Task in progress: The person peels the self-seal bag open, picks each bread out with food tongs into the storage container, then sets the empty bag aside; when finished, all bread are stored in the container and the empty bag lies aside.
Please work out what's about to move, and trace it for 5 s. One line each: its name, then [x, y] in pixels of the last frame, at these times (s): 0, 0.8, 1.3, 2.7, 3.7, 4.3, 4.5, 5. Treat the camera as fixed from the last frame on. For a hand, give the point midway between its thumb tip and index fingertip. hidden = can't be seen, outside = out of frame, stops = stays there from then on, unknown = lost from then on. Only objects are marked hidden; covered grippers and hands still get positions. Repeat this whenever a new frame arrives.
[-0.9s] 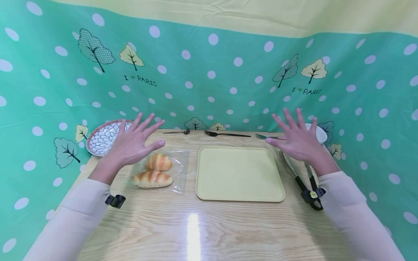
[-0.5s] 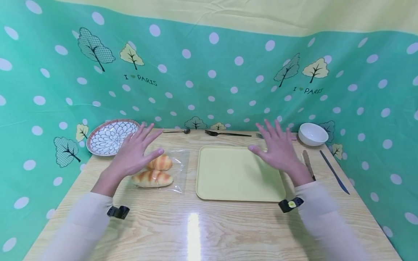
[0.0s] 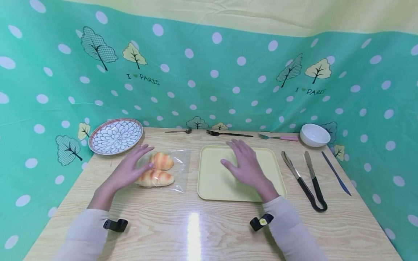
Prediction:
left hand: [149, 156] [144, 164] unknown
right hand: [222, 151] [187, 177] [175, 186] [182, 183] [185, 180] [178, 170] stops

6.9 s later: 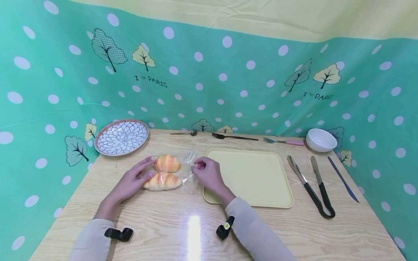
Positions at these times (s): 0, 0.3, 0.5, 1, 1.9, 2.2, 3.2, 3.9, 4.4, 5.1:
right hand: [190, 167] [189, 166] [189, 166] [195, 165] [193, 160] [189, 156] [193, 155] [201, 156] [203, 158] [204, 159]

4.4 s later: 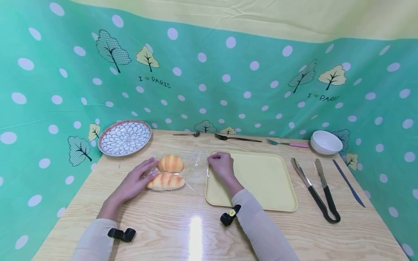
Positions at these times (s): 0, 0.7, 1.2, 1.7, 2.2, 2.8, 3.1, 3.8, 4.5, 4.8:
metal tongs with black handles: [318, 189] [318, 189] [318, 189] [318, 189] [318, 189] [318, 189] [321, 188] [320, 187] [321, 183] [315, 177]
left hand: [153, 168] [154, 166] [185, 167] [187, 174] [185, 174] [181, 173] [181, 169] [178, 164] stops
right hand: [206, 160] [206, 160] [221, 160] [252, 162] [293, 169] [329, 187] [325, 192] [322, 192] [324, 190] [318, 185]

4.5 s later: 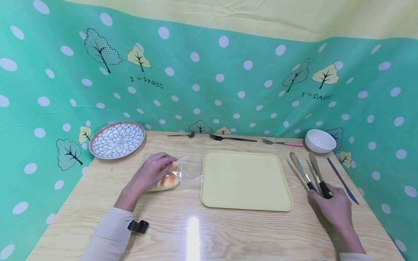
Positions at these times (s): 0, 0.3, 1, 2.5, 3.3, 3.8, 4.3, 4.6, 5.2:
metal tongs with black handles: [315, 183] [309, 178] [268, 171] [225, 171] [219, 171] [211, 172] [205, 173] [202, 173] [200, 174]
right hand: [319, 189] [313, 184] [274, 176] [233, 174] [227, 173] [218, 174] [212, 174] [208, 175] [207, 176]

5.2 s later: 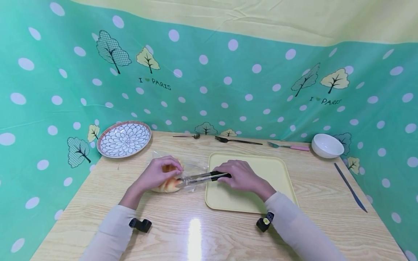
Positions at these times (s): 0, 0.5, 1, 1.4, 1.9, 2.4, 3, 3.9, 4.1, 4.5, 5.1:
long striped bread roll: [167, 185] [174, 182] [185, 178] [191, 177] [206, 174] [225, 171] [249, 167] stops
metal tongs with black handles: [208, 177] [216, 175] [229, 174] [236, 174] [252, 176] [272, 180] [293, 182] [295, 178] [299, 178] [294, 174] [264, 175]
right hand: [213, 178] [222, 176] [236, 175] [243, 175] [260, 179] [282, 184] [304, 187] [305, 183] [308, 182] [303, 179] [272, 179]

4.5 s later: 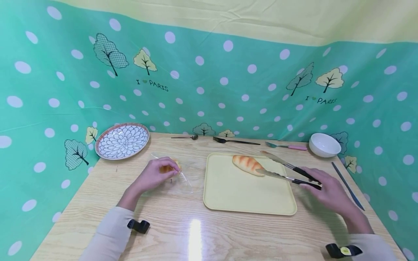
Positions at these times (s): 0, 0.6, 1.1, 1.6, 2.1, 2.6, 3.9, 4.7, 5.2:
metal tongs with black handles: [291, 173] [261, 175] [243, 177] [235, 179] [231, 180] [218, 177] [207, 175] [200, 175] [207, 175]
right hand: [300, 178] [269, 178] [250, 182] [242, 183] [235, 183] [221, 181] [212, 179] [204, 179] [211, 180]

